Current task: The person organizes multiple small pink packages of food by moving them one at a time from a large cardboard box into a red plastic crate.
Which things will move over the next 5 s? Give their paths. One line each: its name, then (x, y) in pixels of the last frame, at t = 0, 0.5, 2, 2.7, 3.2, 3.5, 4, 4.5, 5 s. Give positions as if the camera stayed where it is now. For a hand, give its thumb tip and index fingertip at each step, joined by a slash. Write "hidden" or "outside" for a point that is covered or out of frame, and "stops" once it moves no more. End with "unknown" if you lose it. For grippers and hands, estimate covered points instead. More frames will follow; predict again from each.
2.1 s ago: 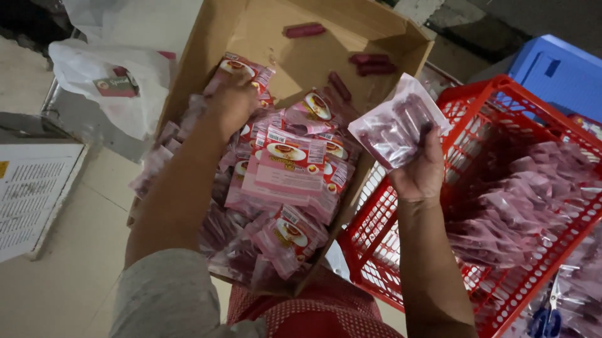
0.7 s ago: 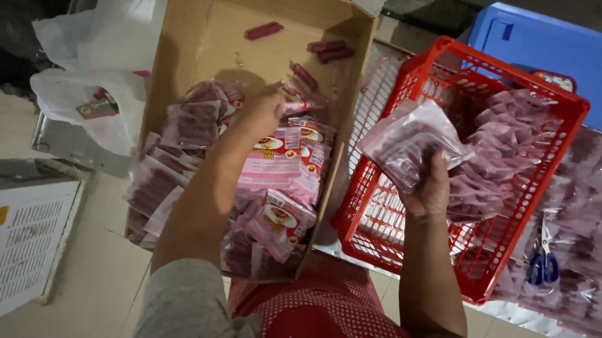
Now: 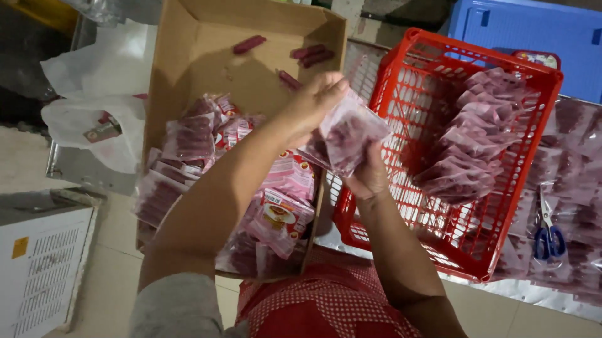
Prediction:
stack of pink sausage packets: (352, 136) (343, 134) (338, 164) (316, 166) (335, 132) (342, 124) (339, 162) (391, 173) (458, 207)
pink sausage packet: hidden hidden (189, 112) (278, 170) hidden hidden hidden hidden hidden
pink sausage packet: hidden (183, 223) (183, 223) (183, 223) (183, 223) (189, 218) (204, 191) (378, 165) hidden
left hand: (346, 89)/(345, 87) (336, 129)/(328, 101) (173, 119)/(185, 109) (270, 161)/(270, 147) (200, 210)/(195, 198) (190, 204)/(189, 210) (187, 185)/(182, 181) (380, 140)/(373, 139) (461, 219)/(470, 167)
right hand: (385, 134)/(349, 114) (378, 128)/(344, 110) (358, 156)/(325, 138) (310, 152)/(291, 145) (340, 153)/(322, 148) (362, 150)/(342, 142) (357, 159)/(335, 148) (426, 176)/(399, 168) (481, 213)/(467, 205)

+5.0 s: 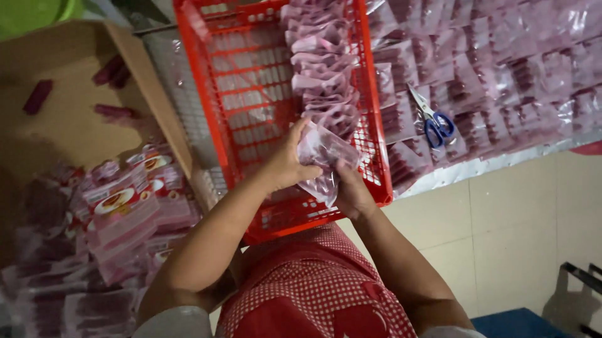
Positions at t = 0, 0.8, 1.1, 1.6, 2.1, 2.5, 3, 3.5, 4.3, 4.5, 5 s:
stack of pink sausage packets: (326, 160) (348, 153) (341, 150) (341, 159) (345, 155) (346, 148) (341, 167) stops
flat pink labelled pouch: (120, 208) (120, 208) (120, 208) (120, 208) (120, 208) (120, 208) (120, 208) (128, 209) (64, 146) (71, 139) (71, 139)
left hand: (325, 176)/(313, 119) (347, 164)/(357, 138) (354, 160)/(364, 140) (327, 168)/(320, 143) (330, 146)/(320, 143) (317, 162)/(307, 154) (237, 208)/(231, 192) (89, 248)/(79, 245) (46, 191)/(49, 192) (139, 237)/(128, 210) (165, 220)/(170, 209)
right hand: (338, 161)/(328, 158) (350, 170)/(347, 171) (356, 162)/(344, 160) (361, 154)/(340, 149) (358, 155)/(342, 147) (353, 146)/(345, 138) (345, 152)/(334, 153) (356, 185)/(348, 189) (301, 245)/(297, 239) (285, 236)/(283, 227) (232, 233)/(229, 223)

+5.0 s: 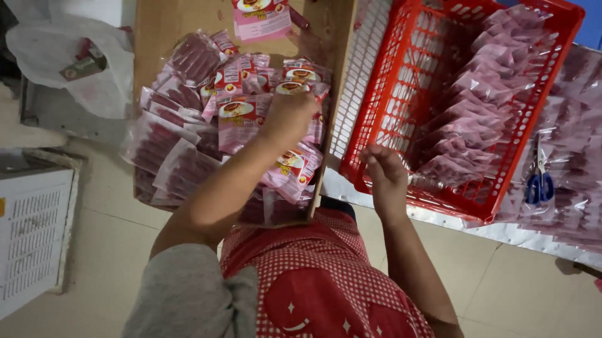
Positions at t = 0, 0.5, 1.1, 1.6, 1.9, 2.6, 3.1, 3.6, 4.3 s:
pink sausage packet: (301, 103) (342, 120) (402, 142) (397, 143) (389, 153) (368, 139) (366, 144) (416, 156) (468, 157)
pink sausage packet: (240, 122) (240, 122) (240, 122) (241, 124) (250, 118) (377, 168) (396, 162) (471, 169) (544, 164)
left hand: (309, 118)/(317, 112) (345, 79)/(353, 79) (232, 144)/(239, 116) (231, 143)/(239, 132) (227, 114)/(226, 113) (321, 130)/(320, 129) (354, 161)/(346, 157) (393, 159)/(388, 151) (475, 154)/(471, 125)
right hand: (371, 157)/(372, 147) (368, 129)/(350, 105) (431, 149)/(410, 126) (426, 153)/(407, 134) (419, 158)/(398, 142) (383, 160)/(362, 131) (367, 159)/(363, 142) (417, 161)/(410, 149) (472, 158)/(465, 146)

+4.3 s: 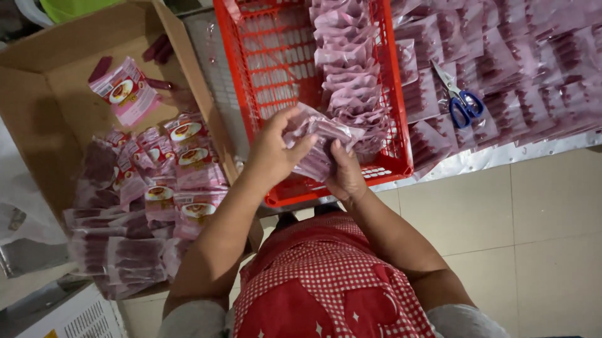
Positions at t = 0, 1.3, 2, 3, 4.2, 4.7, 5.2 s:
pink sausage packet: (322, 141) (359, 136) (353, 153) stops
bunch of pink sausage packets: (198, 165) (198, 165) (198, 165) (163, 143) (296, 85) (244, 94) (227, 98)
pink sausage packet: (187, 131) (187, 131) (187, 131) hidden hidden (115, 114) (192, 91)
left hand: (314, 139)/(300, 115) (381, 164)/(385, 144) (246, 162)/(246, 148) (175, 159)/(167, 157) (200, 134)/(200, 123) (87, 121)/(73, 117) (181, 111)/(162, 99)
right hand: (331, 137)/(326, 127) (446, 121)/(457, 108) (306, 118)/(307, 111) (214, 140)/(206, 122) (311, 76)/(295, 68) (261, 82)/(242, 80) (240, 106)/(223, 91)

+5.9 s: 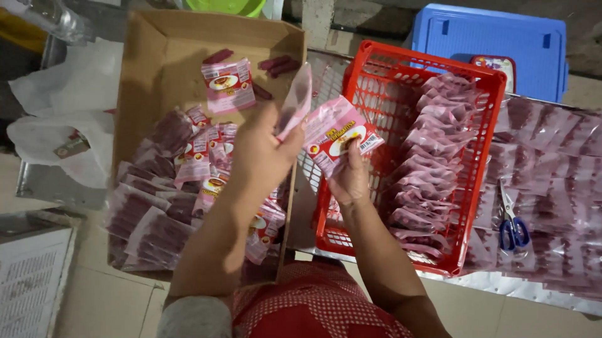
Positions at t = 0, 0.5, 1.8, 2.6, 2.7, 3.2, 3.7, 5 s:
bunch of pink sausage packets: (340, 136) (333, 157) (354, 145) (344, 138) (345, 141) (355, 155) (366, 169) (365, 183)
pink sausage packet: (295, 101) (331, 142) (368, 150) (354, 145) (352, 147) (351, 159) (353, 171) (354, 185)
small red sausages: hidden hidden hidden hidden hidden (286, 118) (351, 159) (345, 157)
left hand: (310, 130)/(301, 113) (320, 148)/(317, 125) (269, 108)/(270, 106) (292, 129)/(287, 129) (295, 130)/(287, 130) (291, 122)/(280, 110) (355, 173)/(354, 151) (341, 168)/(341, 155)
right hand: (357, 138)/(340, 128) (361, 136)/(322, 126) (396, 144)/(367, 134) (390, 134)/(351, 124) (395, 140)/(354, 127) (400, 148)/(353, 137) (409, 155)/(351, 143) (408, 165)/(356, 157)

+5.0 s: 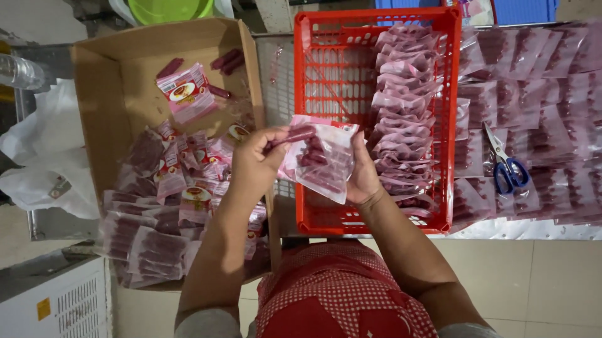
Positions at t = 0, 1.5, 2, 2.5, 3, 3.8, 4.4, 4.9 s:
bunch of pink sausage packets: (320, 158) (322, 167) (313, 169) (310, 167) (335, 137) (312, 152) (282, 160) (284, 164)
pink sausage packet: (323, 161) (324, 169) (312, 172) (310, 170) (338, 141) (314, 155) hidden hidden
small red sausages: (292, 137) (261, 162) (272, 153) hidden hidden hidden hidden hidden
pink sausage packet: hidden hidden hidden (170, 173) (170, 173) (162, 173) (222, 172) hidden
left hand: (290, 148)/(287, 136) (254, 145)/(252, 128) (280, 153)/(263, 144) (293, 158)/(289, 143) (168, 184)/(165, 181) (158, 182)/(161, 181) (202, 153)/(200, 150) (207, 151)/(215, 140)
right hand: (361, 129)/(313, 134) (357, 140)/(315, 144) (359, 137)/(306, 141) (324, 151)/(307, 151) (353, 127)/(335, 122) (322, 140)/(312, 140) (299, 155)/(289, 144) (291, 144)/(276, 138)

